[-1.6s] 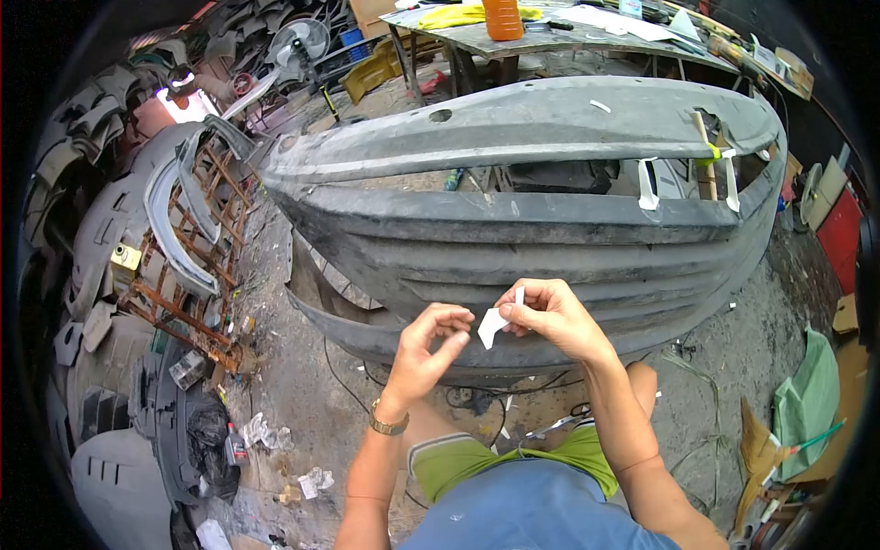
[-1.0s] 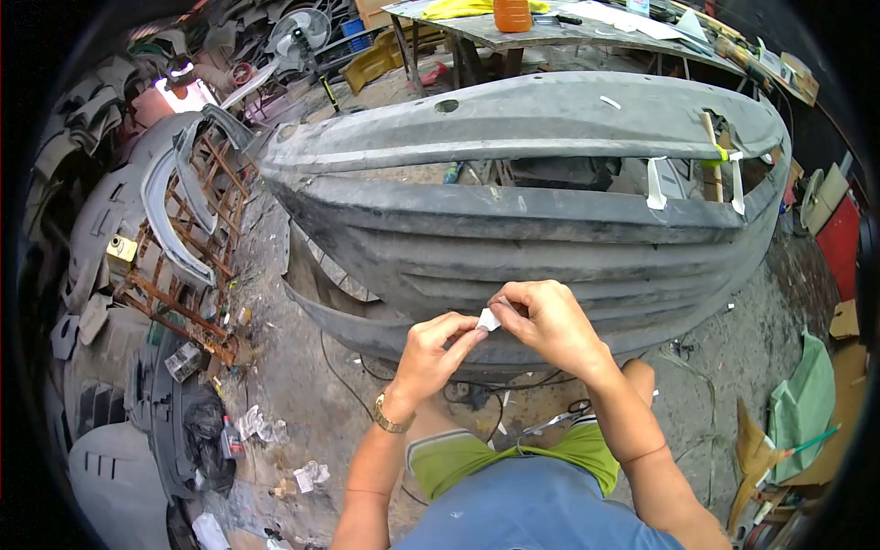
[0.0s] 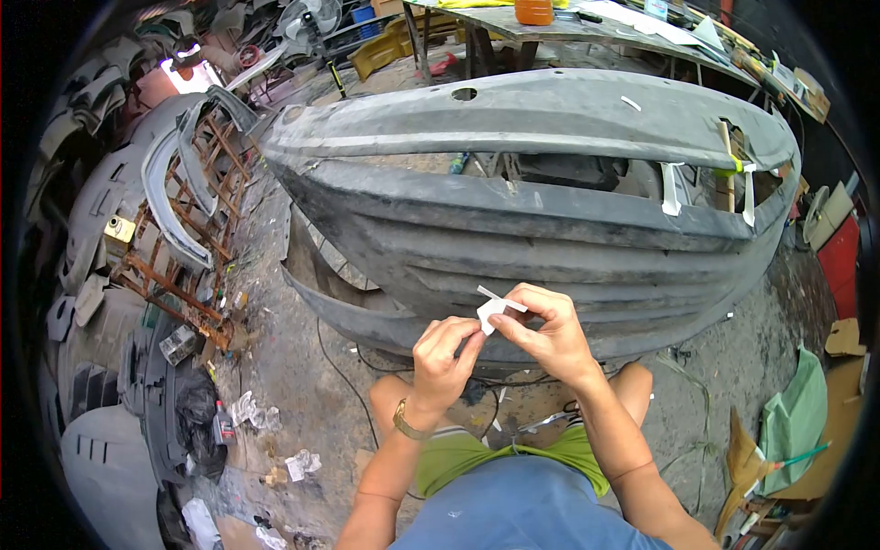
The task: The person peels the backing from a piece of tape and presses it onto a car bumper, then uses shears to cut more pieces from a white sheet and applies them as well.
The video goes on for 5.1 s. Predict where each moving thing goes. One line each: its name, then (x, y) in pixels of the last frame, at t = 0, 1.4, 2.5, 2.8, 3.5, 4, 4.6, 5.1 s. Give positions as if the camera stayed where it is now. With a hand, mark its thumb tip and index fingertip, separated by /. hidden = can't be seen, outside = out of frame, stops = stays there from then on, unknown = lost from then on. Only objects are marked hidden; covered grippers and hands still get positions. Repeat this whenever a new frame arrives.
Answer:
small white cut tape piece: (491, 311) (492, 370) (478, 379) (450, 377) (415, 366) (408, 363) (407, 367) (418, 367)
black-handled shears: (553, 419) (553, 419) (552, 413) (546, 424) (509, 412) (504, 406) (468, 346) (465, 333)
left hand: (477, 329)/(477, 321) (495, 375)/(495, 369) (478, 383)/(472, 377) (448, 382)/(442, 378) (413, 369)/(409, 364) (403, 364)/(400, 361) (406, 366)/(402, 360) (421, 369)/(419, 363)
right hand: (496, 317)/(496, 313) (540, 364)/(533, 353) (571, 418)/(570, 404) (564, 435)/(565, 425) (531, 443)/(539, 429) (524, 436)/(542, 419) (451, 387)/(454, 358) (437, 372)/(445, 344)

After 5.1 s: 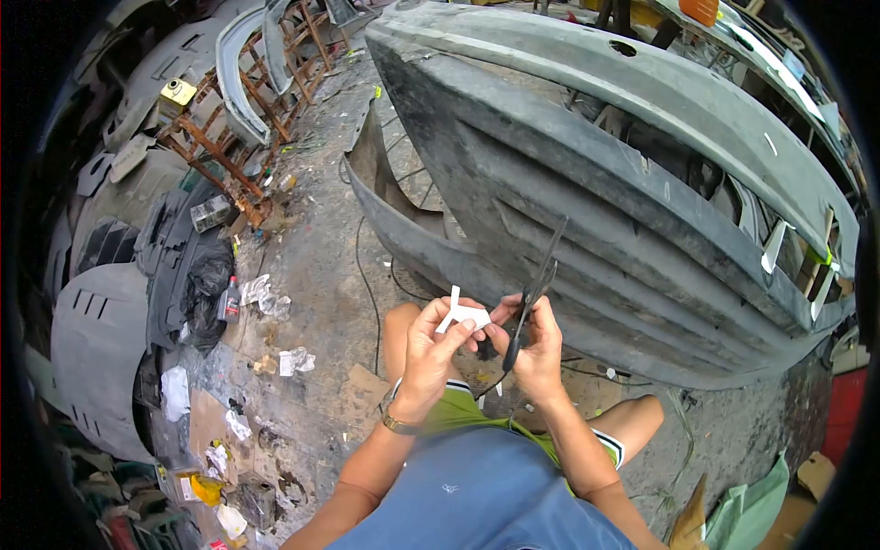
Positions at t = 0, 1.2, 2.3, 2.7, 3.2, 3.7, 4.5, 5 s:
small white cut tape piece: (467, 315) (477, 331) (455, 350) (452, 348) (461, 346) (455, 357) (457, 361) (465, 351)
black-handled shears: (531, 297) (520, 284) (511, 308) (496, 311) (501, 307) stops
left hand: (471, 318)/(471, 311) (478, 330)/(479, 311) (458, 346)/(461, 334) (459, 342)/(453, 317) (458, 337)/(457, 334) (456, 344)/(452, 340) (456, 355)/(458, 347) (465, 351)/(465, 342)
right hand: (485, 327)/(505, 300) (495, 327)/(503, 307) (474, 353)/(485, 326) stops

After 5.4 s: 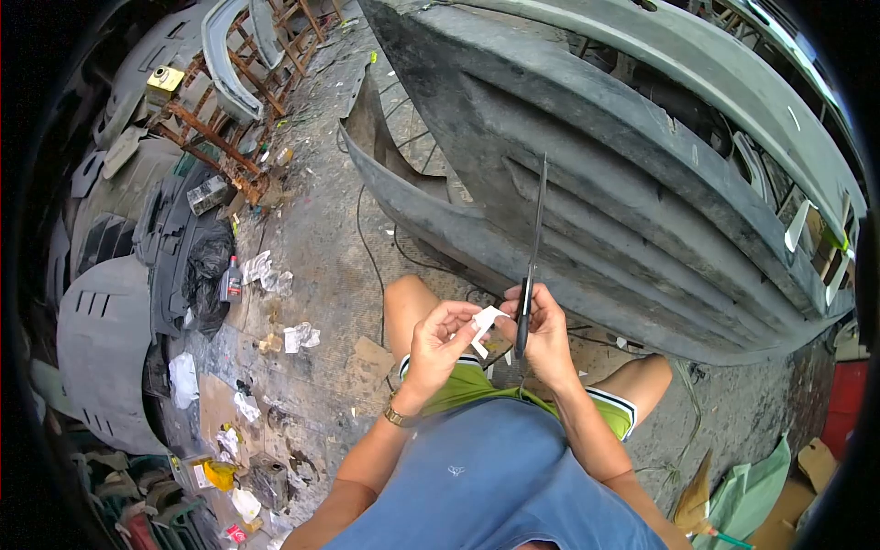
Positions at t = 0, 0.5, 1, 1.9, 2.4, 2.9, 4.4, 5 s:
small white cut tape piece: (484, 322) (476, 334) (480, 336) (456, 309) (464, 309) (474, 307) (587, 309) (657, 276)
black-handled shears: (529, 275) (531, 280) (532, 279) (505, 332) (499, 346) (546, 368) (575, 386) (575, 386)
left hand: (477, 320)/(479, 308) (472, 323)/(476, 314) (476, 325)/(481, 317) (460, 307)/(461, 309) (472, 307)/(472, 311) (476, 312)/(485, 304) (569, 296)/(570, 294) (635, 279)/(632, 286)
right hand: (496, 318)/(507, 293) (487, 324)/(504, 297) (492, 324)/(506, 297) (505, 395)/(508, 362) (494, 393)/(510, 373) (555, 387)/(561, 371) (598, 290)/(591, 288) (676, 304)/(684, 262)

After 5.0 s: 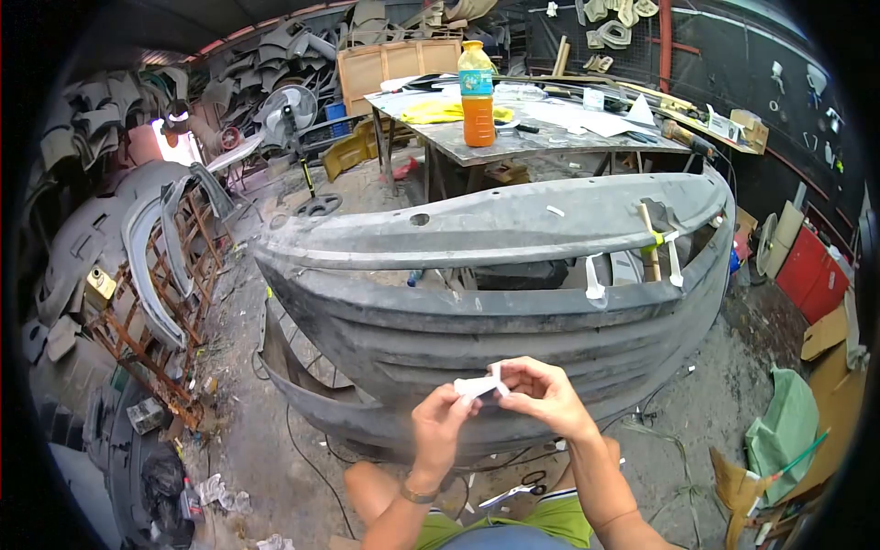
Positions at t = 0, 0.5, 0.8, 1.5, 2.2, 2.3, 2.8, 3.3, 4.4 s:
small white cut tape piece: (480, 385) (459, 287) (455, 291) (454, 281) (452, 278) stops
left hand: (468, 394)/(470, 399) (422, 319)/(424, 307) (435, 316)/(444, 297) (438, 317)/(443, 301) (455, 327)/(450, 293) (454, 326)/(450, 293) (454, 323)/(449, 291) (453, 321)/(447, 293) (449, 328)/(454, 301)
right hand: (500, 392)/(494, 368) (460, 282)/(454, 273) (459, 285)/(447, 272) (476, 303)/(479, 290) (468, 318)/(465, 295) (468, 320)/(467, 292) (474, 316)/(468, 289) (479, 319)/(466, 291) (475, 317)/(460, 289)

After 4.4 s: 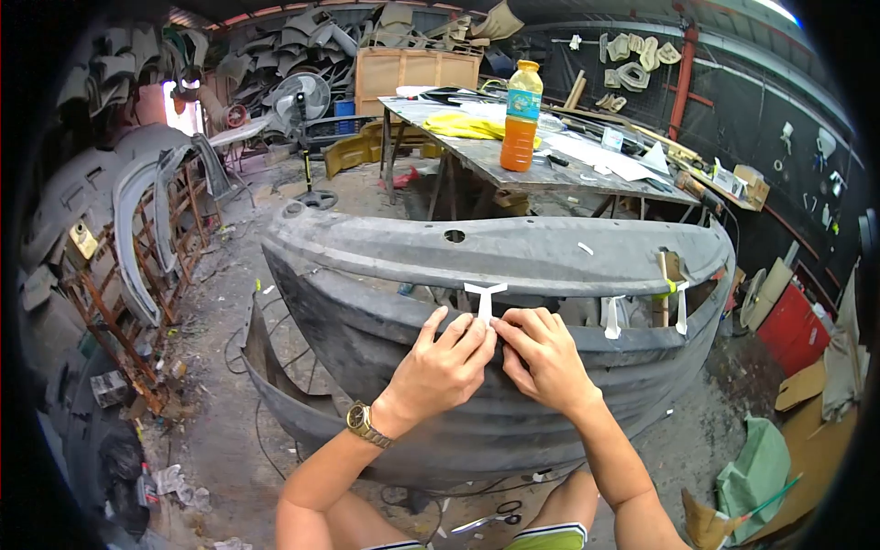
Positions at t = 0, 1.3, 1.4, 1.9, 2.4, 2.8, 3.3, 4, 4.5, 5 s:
left hand: (478, 358)/(490, 331) (507, 374)/(497, 326) (505, 373)/(497, 326) (498, 372)/(492, 331) (484, 372)/(475, 348) (478, 372)/(467, 354) (478, 369)/(480, 335) (480, 363)/(483, 322) stops
right hand: (510, 350)/(499, 319) (510, 290)/(514, 278) (506, 303)/(512, 297) (485, 302)/(498, 309) (487, 301)/(501, 312) (500, 294)/(512, 306) (485, 305)/(500, 315) (507, 353)/(498, 320) (512, 348)/(504, 317) (515, 352)/(503, 319)

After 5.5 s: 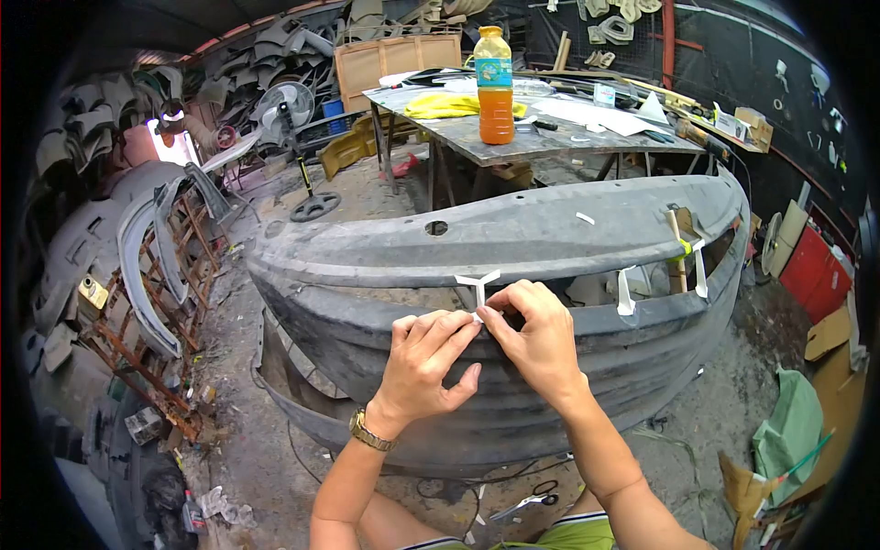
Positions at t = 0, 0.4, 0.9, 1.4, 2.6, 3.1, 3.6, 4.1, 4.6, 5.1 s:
large white sheet: (591, 115) (591, 115) (591, 115) (591, 115) (591, 115) (591, 115) (588, 113) (604, 116) (620, 124) (613, 120)
left hand: (473, 364)/(476, 323) (458, 357)/(455, 321) (460, 353)/(457, 319) (457, 351)/(458, 319) (465, 349)/(466, 323) (479, 345)/(471, 320) (475, 347)/(472, 315) (481, 354)/(476, 322) (487, 351)/(479, 322) (478, 354)/(472, 323)
right hand: (486, 311)/(497, 306) (481, 319)/(493, 315) (483, 315)/(492, 313) (479, 316)/(490, 311) (656, 195)/(655, 204) (661, 111)/(661, 121) (626, 101)/(622, 120) (661, 111)/(658, 121) (656, 141)/(641, 115) (658, 120)/(658, 119)

